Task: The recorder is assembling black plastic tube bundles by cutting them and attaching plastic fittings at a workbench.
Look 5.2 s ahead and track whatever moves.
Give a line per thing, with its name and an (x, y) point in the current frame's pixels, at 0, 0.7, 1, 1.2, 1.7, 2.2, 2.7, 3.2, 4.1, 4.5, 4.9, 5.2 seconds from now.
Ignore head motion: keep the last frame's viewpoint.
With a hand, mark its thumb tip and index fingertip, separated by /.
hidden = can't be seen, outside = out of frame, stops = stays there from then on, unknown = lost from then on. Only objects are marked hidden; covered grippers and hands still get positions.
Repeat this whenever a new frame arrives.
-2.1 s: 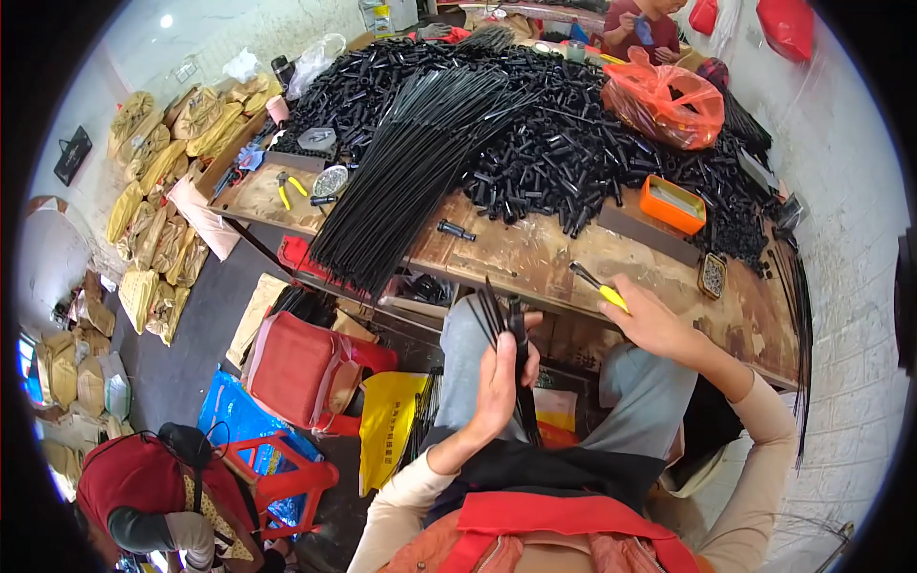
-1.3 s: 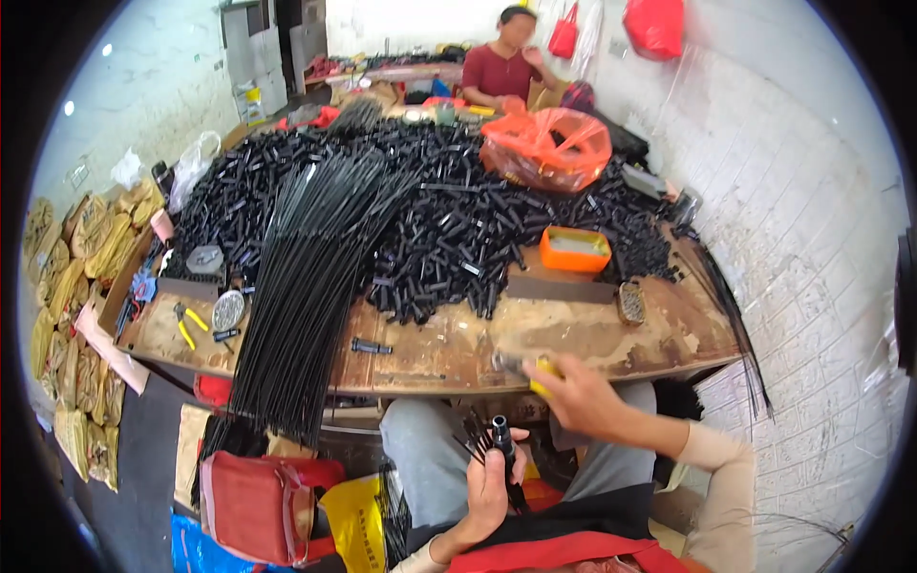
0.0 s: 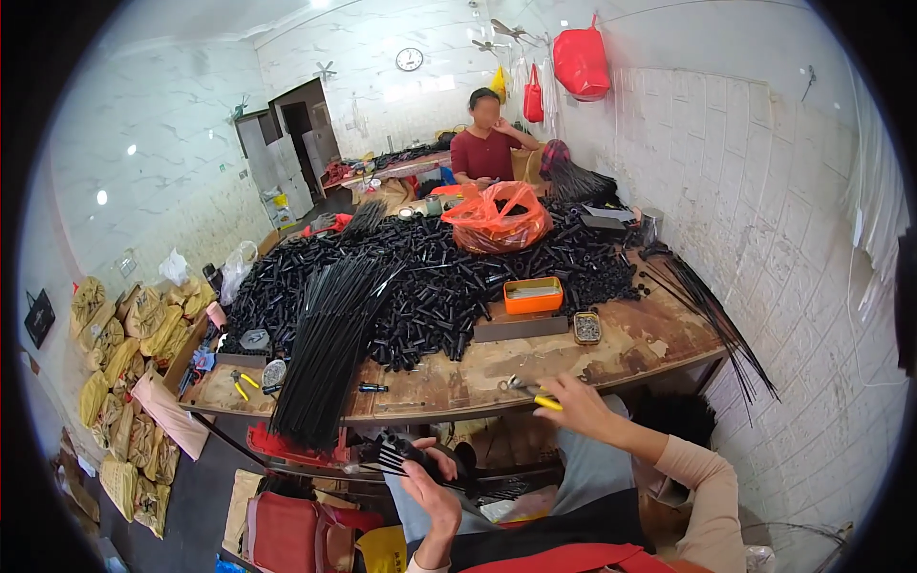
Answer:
yellow-handled cutting pliers: (536, 394) (564, 371) stops
bundle of thin black rods: (430, 470) (469, 460) (544, 453) (563, 455) (522, 468) (541, 474) (515, 463) (534, 476) (518, 479) (514, 456) (510, 443) (523, 442)
left hand: (402, 462)/(429, 443) (346, 437)/(374, 423) (416, 445)/(442, 436) (470, 465)/(494, 458) (511, 453)/(521, 439) (547, 461)/(537, 435) (500, 446)/(490, 433) (534, 455)/(522, 457) (521, 459)/(512, 451) (507, 444)/(501, 438) (503, 423)/(491, 420) (524, 434)/(521, 425)
right hand: (536, 425)/(535, 392) (547, 518)/(521, 513) (611, 469)/(605, 437) (648, 442)/(650, 413) (521, 463)/(513, 440) (550, 460)/(552, 446) (503, 441)/(503, 433) (539, 447)/(549, 439) (538, 454)/(543, 443) (518, 433)/(524, 423) (552, 358)/(545, 368) (604, 310)/(603, 305)

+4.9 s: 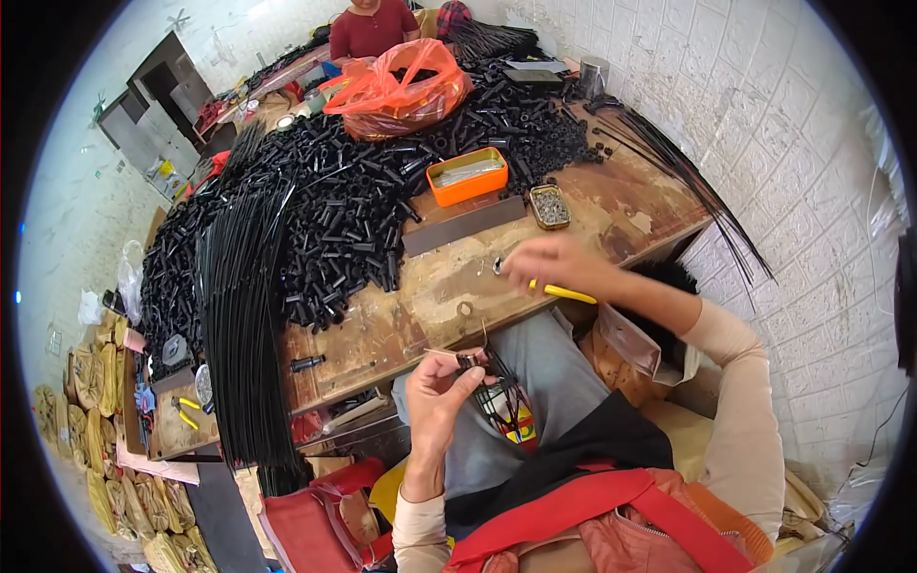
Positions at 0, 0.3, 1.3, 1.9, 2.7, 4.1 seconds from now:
bundle of thin black rods: (497, 397) (509, 383) (547, 419) (544, 423) (554, 400) (479, 418)
small black plastic end fitting: hidden hidden (561, 350) (553, 350) (570, 350) (428, 371)
left hand: (479, 372)/(464, 373) (507, 371)/(499, 361) (565, 391)/(567, 357) (557, 388)/(557, 360) (568, 376)/(563, 365) (458, 387)/(421, 362)
right hand: (518, 265)/(509, 277) (557, 179)/(554, 173) (576, 347)/(563, 339) (564, 344)/(558, 338) (581, 371)/(581, 352) (478, 410)/(478, 406)

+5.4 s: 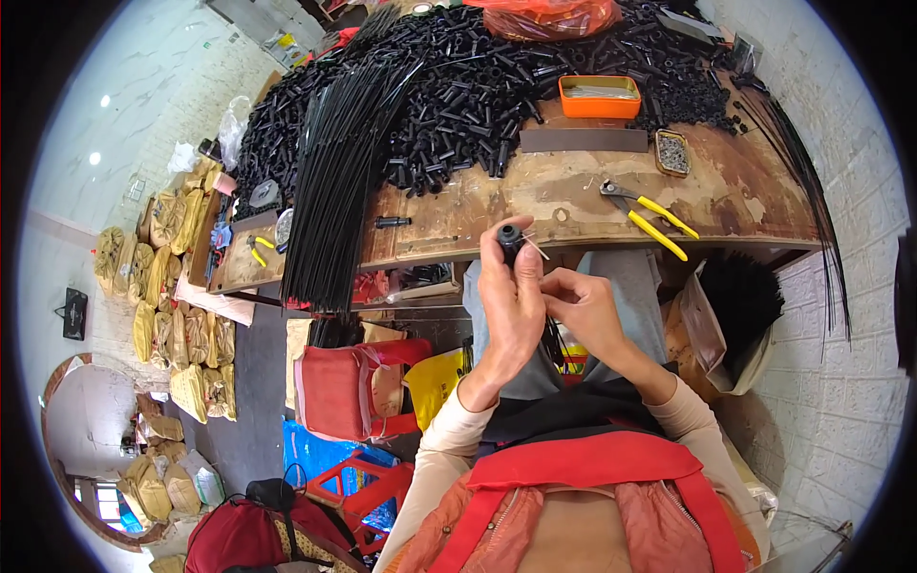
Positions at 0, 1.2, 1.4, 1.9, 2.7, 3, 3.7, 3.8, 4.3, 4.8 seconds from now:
yellow-handled cutting pliers: (640, 209) (604, 284) (606, 296) (626, 342) (617, 342) (625, 359) (616, 320) (616, 338) (616, 335) (654, 190)
bundle of thin black rods: (542, 315) (549, 334) (546, 347) (558, 357) (551, 348) (554, 358) (554, 348) (557, 350) (550, 348) (546, 292)
small black plastic end fitting: (509, 236) (541, 296) (538, 308) (554, 334) (542, 319) (548, 324) (547, 302) (548, 307) (545, 306) (503, 241)
left hand: (528, 244)/(521, 223) (566, 305)/(565, 261) (567, 317)/(567, 272) (580, 351)/(589, 309) (573, 349)/(585, 310) (567, 345)/(583, 304) (572, 330)/(586, 297) (565, 328)/(585, 296) (565, 324)/(559, 308) (523, 241)/(535, 226)
right hand: (535, 300)/(538, 294) (630, 296)/(590, 257) (631, 296)/(592, 259) (643, 346)/(623, 307) (630, 382)/(632, 341) (641, 406)/(634, 377) (625, 347)/(627, 304) (615, 353)/(614, 332) (621, 354)/(627, 355) (666, 213)/(663, 195)

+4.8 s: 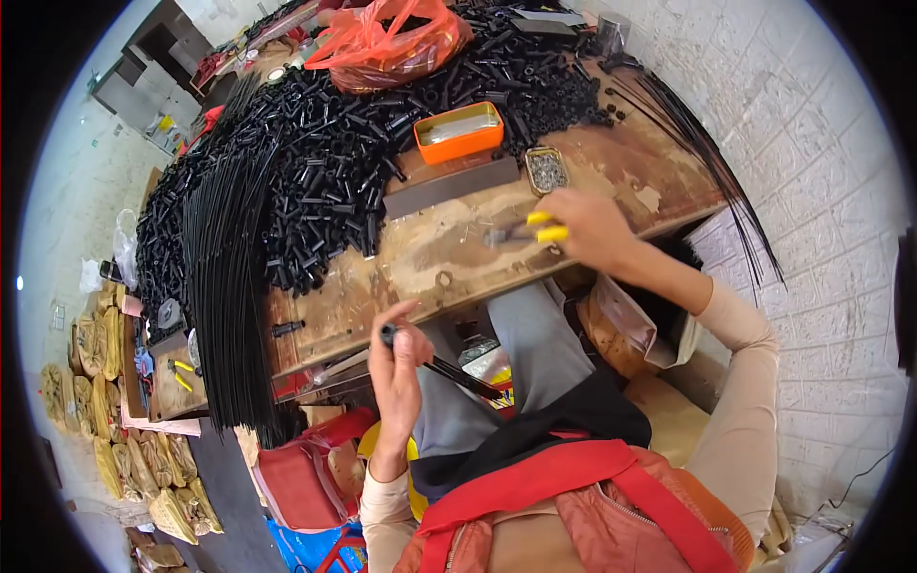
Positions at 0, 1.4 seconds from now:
yellow-handled cutting pliers: (532, 229) (549, 140)
small black plastic end fitting: (390, 334) (443, 334)
left hand: (408, 330)/(418, 305) (448, 340)/(455, 302)
right hand: (552, 240)/(545, 223) (531, 169)/(537, 179)

